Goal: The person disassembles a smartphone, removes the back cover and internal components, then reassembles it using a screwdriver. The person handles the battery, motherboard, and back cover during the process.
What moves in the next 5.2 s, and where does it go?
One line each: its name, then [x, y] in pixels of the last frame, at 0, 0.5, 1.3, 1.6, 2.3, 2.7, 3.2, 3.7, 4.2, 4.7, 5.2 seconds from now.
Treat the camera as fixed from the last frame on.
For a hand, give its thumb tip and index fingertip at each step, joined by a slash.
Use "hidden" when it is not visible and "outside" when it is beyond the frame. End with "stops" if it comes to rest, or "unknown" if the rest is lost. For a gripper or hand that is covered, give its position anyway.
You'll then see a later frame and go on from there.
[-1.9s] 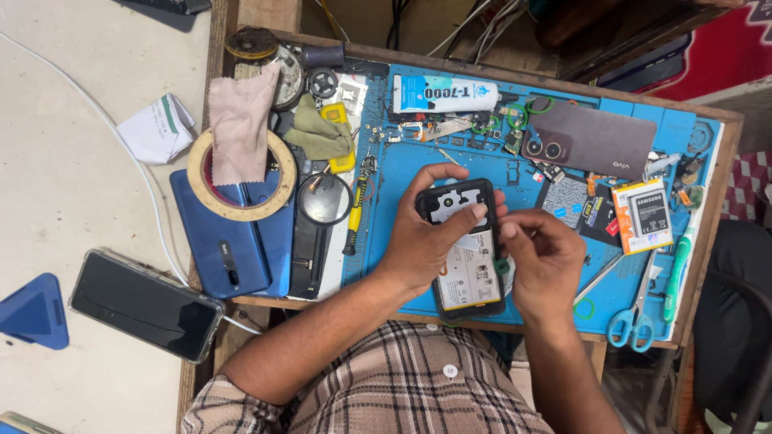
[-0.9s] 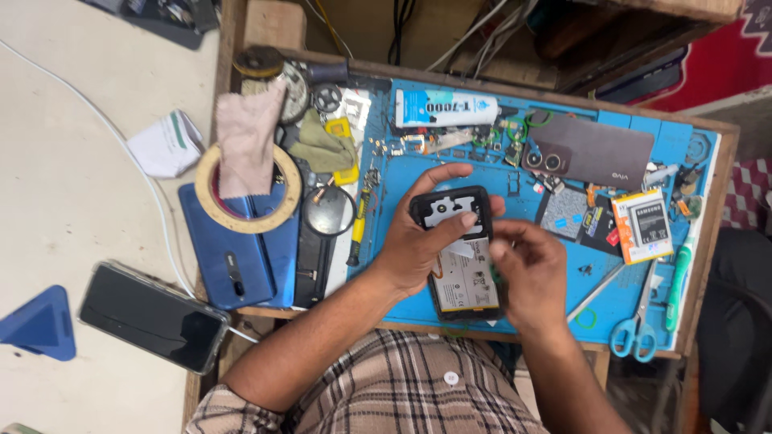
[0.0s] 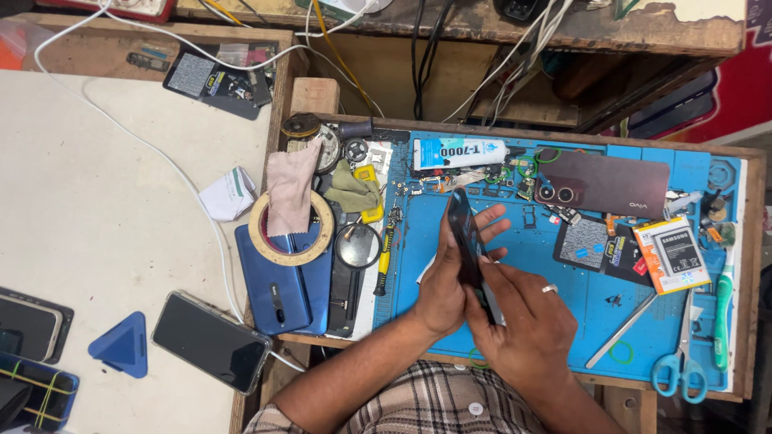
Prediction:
black smartphone with open back: [474, 257] [466, 246] [460, 244] [461, 241] [457, 253] [462, 254] [473, 248] [468, 244] [509, 268] [530, 262] [543, 246]
left hand: [446, 234]/[464, 195] [428, 209]/[461, 184] [449, 227]/[484, 184] [451, 222]/[484, 195] [445, 230]/[473, 213] [454, 229]/[481, 214] [477, 227]/[495, 216] [473, 224]/[488, 214] [521, 262]/[529, 247] [479, 248]/[492, 204] [487, 270]/[514, 231]
right hand: [469, 287]/[484, 260] [459, 304]/[482, 253] [486, 315]/[515, 268] [491, 298]/[510, 264] [472, 313]/[498, 282] [479, 311]/[503, 278] [507, 288]/[518, 266] [504, 283]/[510, 263] [518, 270]/[509, 257] [537, 261]/[522, 245] [547, 248]/[541, 229]

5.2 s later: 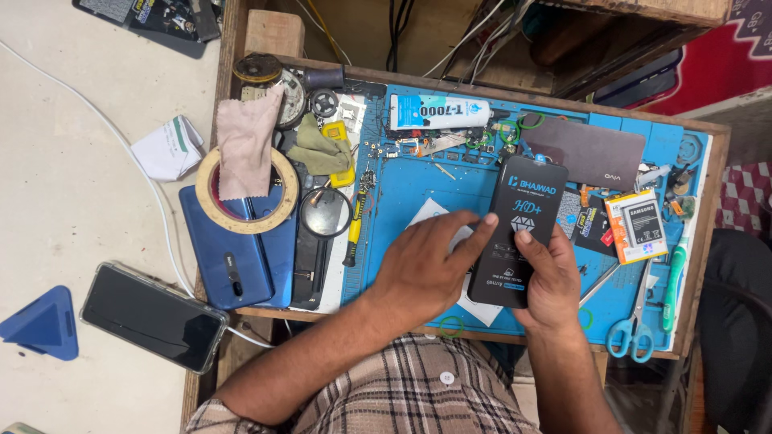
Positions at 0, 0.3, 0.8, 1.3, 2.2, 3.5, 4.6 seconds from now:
black smartphone with open back: [517, 231] [525, 229] [523, 229] [558, 220] [545, 228] [444, 240] [446, 246]
left hand: [461, 256]/[493, 218] [461, 279]/[491, 243] [497, 288]/[495, 200] [506, 362]/[503, 251] [492, 306]/[492, 244] [454, 231]/[481, 215] [459, 235]/[478, 218]
right hand: [522, 233]/[516, 213] [528, 233]/[524, 212] [520, 235]/[522, 214] [556, 223]/[559, 203] [545, 237]/[546, 217] [487, 266]/[513, 231] [472, 281]/[512, 250]

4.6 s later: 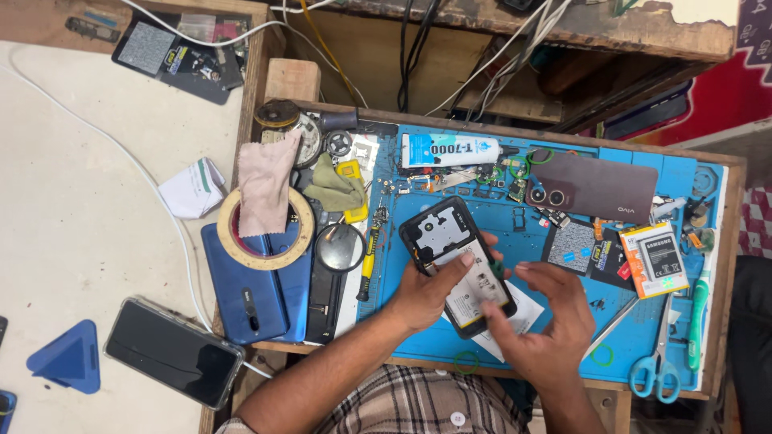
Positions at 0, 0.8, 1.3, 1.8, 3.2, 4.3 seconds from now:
black smartphone with open back: [458, 268] [466, 261] [472, 273] [476, 279] [476, 275] [494, 260]
left hand: [471, 256]/[488, 240] [411, 230]/[488, 227] [427, 231]/[487, 237] [441, 233]/[488, 241] [474, 271]/[486, 247] [499, 281]/[501, 240]
right hand: [484, 302]/[522, 271] [450, 317]/[497, 258] [475, 280]/[484, 259] [481, 269]/[481, 259] [507, 268]/[515, 256] [478, 312]/[529, 242]

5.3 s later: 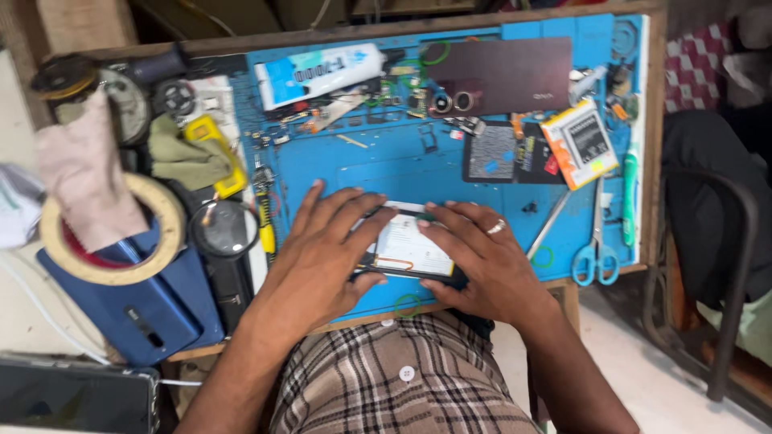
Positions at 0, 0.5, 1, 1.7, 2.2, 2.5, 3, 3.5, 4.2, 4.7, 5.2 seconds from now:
black smartphone with open back: [392, 245] [409, 227] [430, 232] stops
yellow and black screwdriver: [265, 229] [265, 229] [265, 229] [265, 229] [265, 229] [283, 223] [436, 182] [564, 146] [587, 164] [602, 181] [607, 183]
maroon Vivo back cover: [497, 77] [497, 77] [497, 77] [497, 77] [497, 77] [497, 77] [497, 77] [497, 77] [497, 77] [532, 82] [521, 77]
white paper packet: [396, 210] [428, 251] stops
left hand: [379, 285]/[393, 211] [396, 271]/[395, 196] [404, 276]/[404, 200] [397, 294]/[397, 224] [275, 243]/[254, 208] [236, 234]/[227, 215] [230, 182]/[218, 173] [379, 184]/[377, 154] [449, 175]/[457, 132] [488, 125]/[488, 125] [463, 115]/[474, 108]
right hand: [426, 282]/[423, 223] [534, 221]/[563, 180] [570, 179]/[606, 150] [435, 175]/[423, 135] [325, 183]/[289, 159] [316, 216]/[276, 211] [407, 174]/[412, 173] [537, 142]/[555, 138] [563, 151]/[580, 150] [575, 169]/[594, 168] [580, 173]/[603, 166]

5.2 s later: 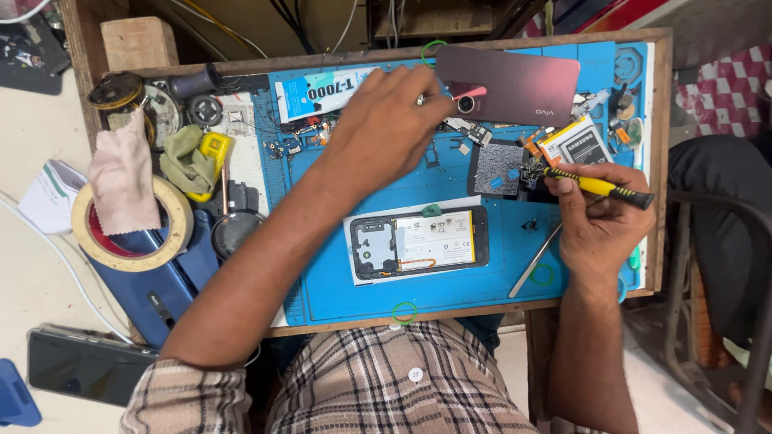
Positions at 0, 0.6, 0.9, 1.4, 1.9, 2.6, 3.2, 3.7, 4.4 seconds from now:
yellow and black screwdriver: [594, 186] [584, 187] [580, 188] [536, 203] [476, 206] [469, 205] [471, 201] [491, 188] [371, 188]
small metal phone component: hidden hidden hidden [475, 192] [430, 207] [429, 207] [437, 197] [411, 191] [376, 182]
left hand: [433, 126]/[445, 118] [397, 169]/[440, 152] [411, 167]/[463, 153] [441, 223]/[451, 179] [435, 227]/[436, 193] [424, 222]/[429, 199] [393, 194]/[402, 180] [384, 200]/[379, 166] [370, 196]/[366, 182]
right hand: [567, 177]/[590, 168] [560, 178]/[581, 175] [555, 179]/[576, 174] [521, 201]/[536, 191] [483, 202]/[492, 193] [475, 199]/[489, 192] [477, 197]/[495, 187] [501, 182]/[514, 180] [397, 191]/[388, 170]

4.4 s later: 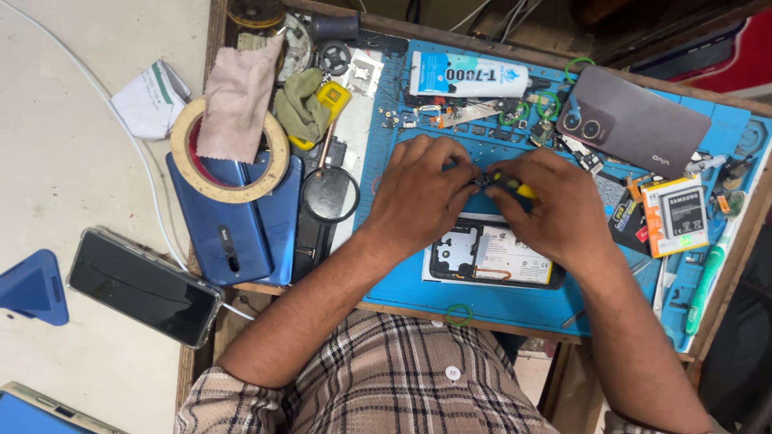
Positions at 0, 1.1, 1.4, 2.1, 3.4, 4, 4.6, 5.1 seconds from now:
yellow and black screwdriver: [517, 188] [542, 192] [553, 192] [552, 196] [546, 208] [545, 192] [552, 199] [544, 205]
small metal phone component: [482, 180] [486, 172] [499, 179] [495, 191] [486, 202] [489, 197] [480, 182] [493, 194]
left hand: [473, 191]/[474, 176] [474, 173]/[472, 169] [485, 183]/[486, 187] [480, 191]/[482, 188] [481, 208]/[482, 194] [478, 203]/[479, 193] [468, 188]/[469, 184] [482, 192]/[483, 188]
right hand: [497, 195]/[498, 172] [511, 193]/[513, 175] [499, 191]/[504, 165] [504, 196]/[504, 187] [494, 205]/[499, 187] [498, 193]/[504, 188] [512, 196]/[513, 180] [496, 204]/[504, 185]

